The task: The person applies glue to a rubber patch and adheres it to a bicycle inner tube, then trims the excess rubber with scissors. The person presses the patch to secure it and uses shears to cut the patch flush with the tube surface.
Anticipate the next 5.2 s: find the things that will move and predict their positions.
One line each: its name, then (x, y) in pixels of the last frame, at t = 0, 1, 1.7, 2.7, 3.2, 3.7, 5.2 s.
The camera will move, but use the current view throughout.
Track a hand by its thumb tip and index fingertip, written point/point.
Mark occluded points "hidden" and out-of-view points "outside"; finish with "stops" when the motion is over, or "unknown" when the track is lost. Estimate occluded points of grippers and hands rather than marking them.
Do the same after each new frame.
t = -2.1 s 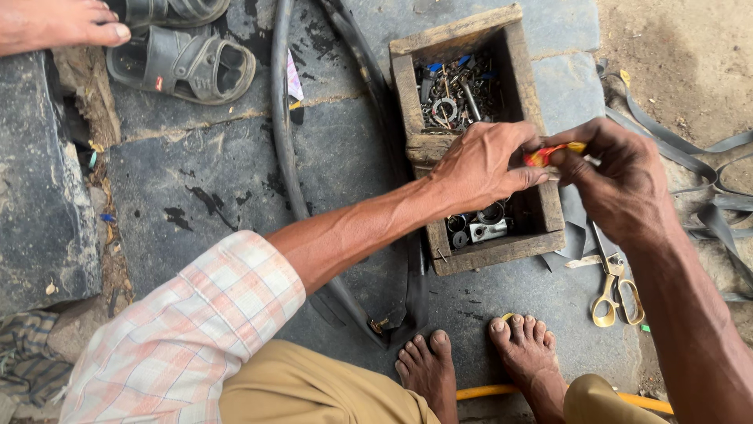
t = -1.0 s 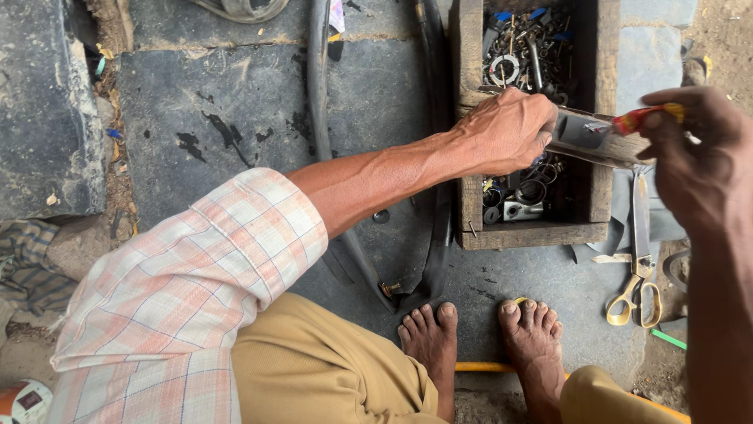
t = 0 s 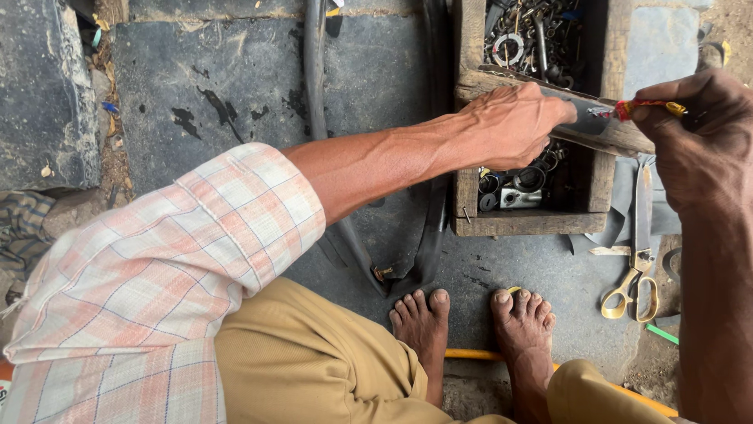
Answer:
red and yellow glue tube: (645, 108) (625, 111) (673, 152) (515, 202) stops
small dark rubber patch: (588, 117) (582, 116) (585, 121) (582, 126) (583, 127) (594, 127) (598, 128)
left hand: (535, 129)/(567, 113) (538, 129)/(562, 114) (537, 129)/(558, 120) (535, 143)/(572, 101) (524, 141)/(548, 93) (530, 141)/(554, 88) (515, 126)/(530, 99)
right hand: (635, 105)/(650, 102) (629, 113)/(630, 119) (681, 127)/(670, 112) (567, 175)/(594, 134) (544, 180)/(586, 127) (535, 171)/(589, 114) (539, 169)/(600, 117)

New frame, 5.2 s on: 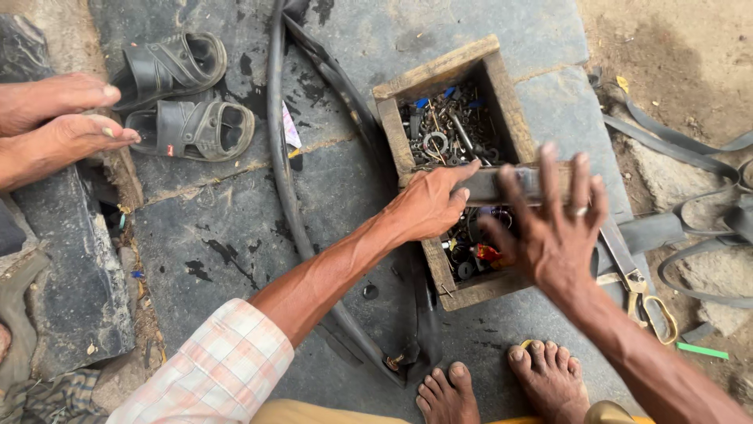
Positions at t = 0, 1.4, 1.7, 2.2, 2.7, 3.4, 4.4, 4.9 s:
left hand: (452, 201)/(461, 174) (466, 194)/(476, 162) (464, 198)/(474, 167) (466, 198)/(475, 165) (467, 196)/(476, 161) (462, 201)/(469, 167) (447, 193)/(450, 140) (348, 208)/(352, 174)
right hand: (490, 227)/(517, 176) (505, 219)/(521, 172) (510, 224)/(530, 176) (517, 229)/(522, 192) (513, 211)/(526, 169) (523, 236)/(527, 196) (585, 229)/(598, 201) (531, 246)/(529, 202)

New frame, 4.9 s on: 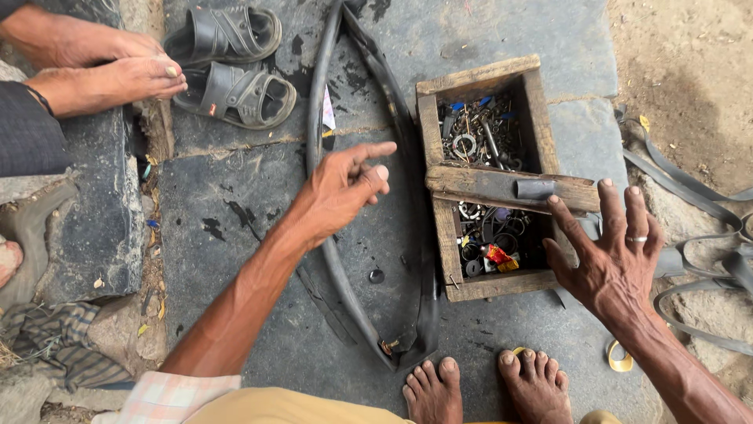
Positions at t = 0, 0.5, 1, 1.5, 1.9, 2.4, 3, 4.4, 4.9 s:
small dark rubber patch: (534, 188) (534, 188) (534, 188) (564, 169) (531, 253) (591, 242) (507, 248) (494, 307) (491, 330)
black bicycle inner tube: (418, 194) (418, 194) (418, 194) (418, 194) (418, 194) (419, 191) (414, 209) (414, 219) (416, 223)
left hand: (386, 176)/(392, 147) (380, 206)/(386, 182) (373, 217)/(378, 195) (373, 245)/(378, 220) (436, 322)/(410, 271) (426, 310)/(423, 271) (442, 312)/(433, 262) (438, 320)/(434, 265) (438, 325)/(439, 270)
right hand: (547, 247)/(553, 203) (549, 244)/(554, 207) (610, 220)/(647, 195) (545, 216)/(561, 180) (525, 284)/(538, 285) (583, 239)/(603, 230) (512, 272)/(517, 225) (494, 319)/(484, 313) (497, 333)/(484, 329)

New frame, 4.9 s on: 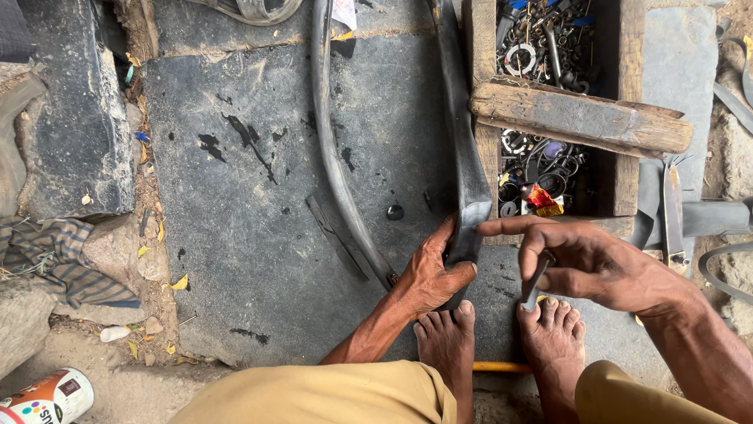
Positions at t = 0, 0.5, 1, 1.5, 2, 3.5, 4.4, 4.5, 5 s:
small dark rubber patch: (534, 283) (537, 285) (532, 273) (544, 271) (535, 274) (524, 266) (521, 276) (522, 267) (525, 273)
right hand: (541, 287)/(528, 281) (553, 286)/(541, 284) (542, 279)/(517, 263) (554, 276)/(540, 272) (547, 275)/(537, 277) (524, 269)/(484, 240) (544, 266)/(530, 265) (542, 268)/(527, 264) (536, 276)/(527, 273)

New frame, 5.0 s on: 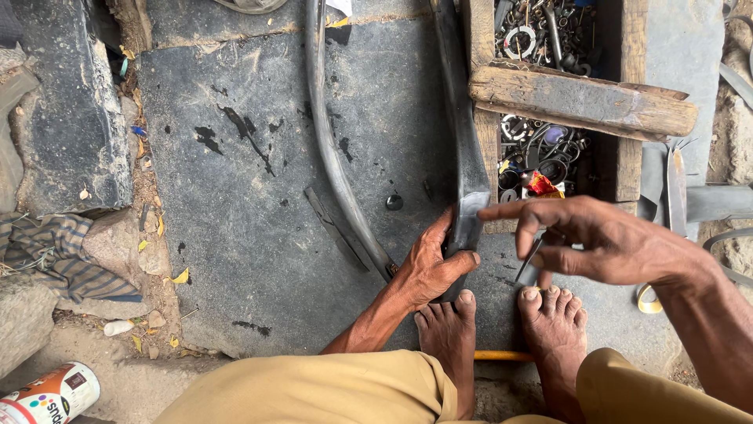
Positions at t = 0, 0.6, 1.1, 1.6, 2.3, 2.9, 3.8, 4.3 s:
small dark rubber patch: (528, 261) (572, 188) (548, 203) (504, 220) (488, 221) (486, 220) stops
right hand: (539, 265)/(531, 261) (582, 191)/(581, 186) (542, 208)/(548, 200) (516, 221)/(521, 217) (497, 223)/(516, 192) (491, 221)/(512, 193) (475, 228)/(502, 189) (477, 202)/(508, 173)

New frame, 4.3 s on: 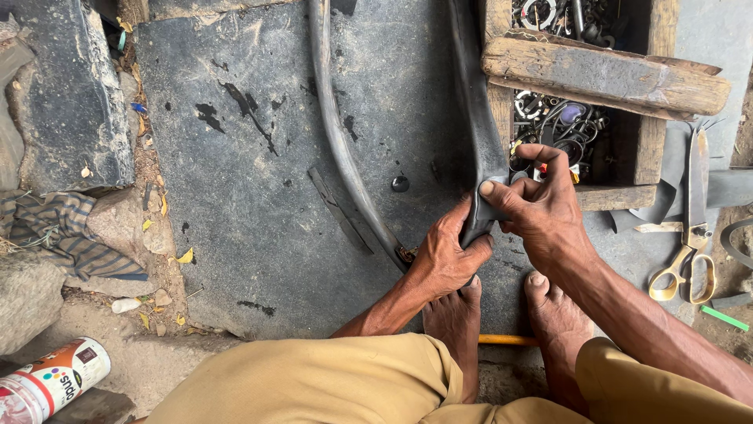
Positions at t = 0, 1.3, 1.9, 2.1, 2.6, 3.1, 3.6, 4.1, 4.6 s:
small dark rubber patch: (494, 201) (490, 198) (479, 197) (484, 198) (486, 197) (483, 196) (479, 191) (481, 201) (480, 197)
black bicycle inner tube: (484, 127) (476, 123) (476, 120) (475, 122) (478, 121) (476, 117) (470, 114) (477, 121) (473, 115)
right hand: (488, 187)/(522, 156) (470, 212)/(517, 138) (479, 194)/(510, 129) (474, 209)/(505, 134) (492, 218)/(511, 123) (487, 212)/(515, 117) (494, 203)/(520, 117) (487, 181)/(522, 109) (480, 186)/(524, 111)

